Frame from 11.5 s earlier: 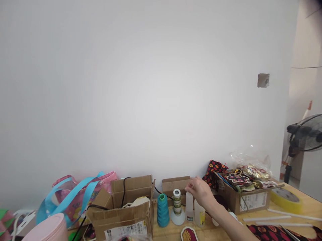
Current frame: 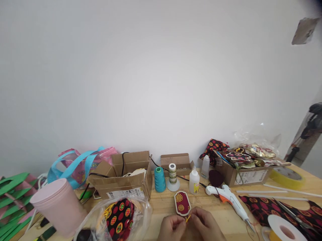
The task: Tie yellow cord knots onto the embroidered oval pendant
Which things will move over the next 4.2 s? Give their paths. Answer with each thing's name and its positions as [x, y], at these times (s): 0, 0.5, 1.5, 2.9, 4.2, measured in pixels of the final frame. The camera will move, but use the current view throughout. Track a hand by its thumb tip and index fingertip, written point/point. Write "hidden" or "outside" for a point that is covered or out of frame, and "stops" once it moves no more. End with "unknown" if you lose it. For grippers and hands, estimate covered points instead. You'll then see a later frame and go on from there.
left hand: [186, 221]/[188, 224] [187, 217]/[192, 220] [187, 218]/[190, 228] [190, 221]/[191, 235] [189, 216]/[193, 221]

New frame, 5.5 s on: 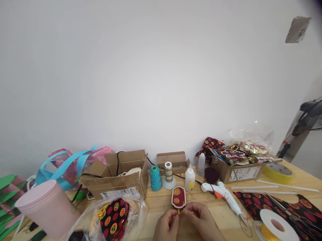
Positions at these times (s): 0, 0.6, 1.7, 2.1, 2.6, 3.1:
left hand: [179, 213]/[182, 216] [180, 212]/[184, 214] [185, 218]/[188, 230] [184, 217]/[187, 225] [184, 218]/[188, 222] [183, 216]/[187, 220]
right hand: [183, 208]/[184, 215] [182, 209]/[179, 213] [184, 211]/[181, 216] [181, 211]/[180, 216] [181, 211]/[180, 217] [181, 215]/[178, 220]

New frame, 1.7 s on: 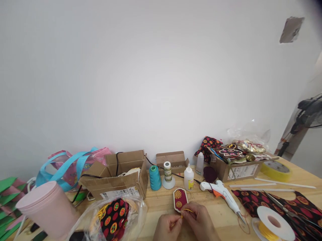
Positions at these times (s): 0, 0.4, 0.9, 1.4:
left hand: [184, 216]/[187, 229] [183, 216]/[186, 223] [183, 217]/[187, 221] [182, 215]/[186, 218]

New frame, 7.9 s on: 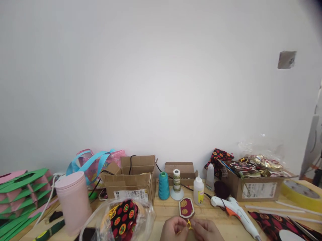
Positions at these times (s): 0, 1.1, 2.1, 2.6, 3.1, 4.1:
left hand: [192, 229]/[188, 227] [189, 228]/[191, 232] [193, 229]/[196, 236] [191, 228]/[196, 235] [191, 227]/[194, 232] [188, 221]/[189, 223]
right hand: [189, 219]/[194, 232] [187, 224]/[183, 232] [191, 224]/[192, 229] [193, 222]/[194, 230] [191, 223]/[193, 230] [191, 219]/[190, 220]

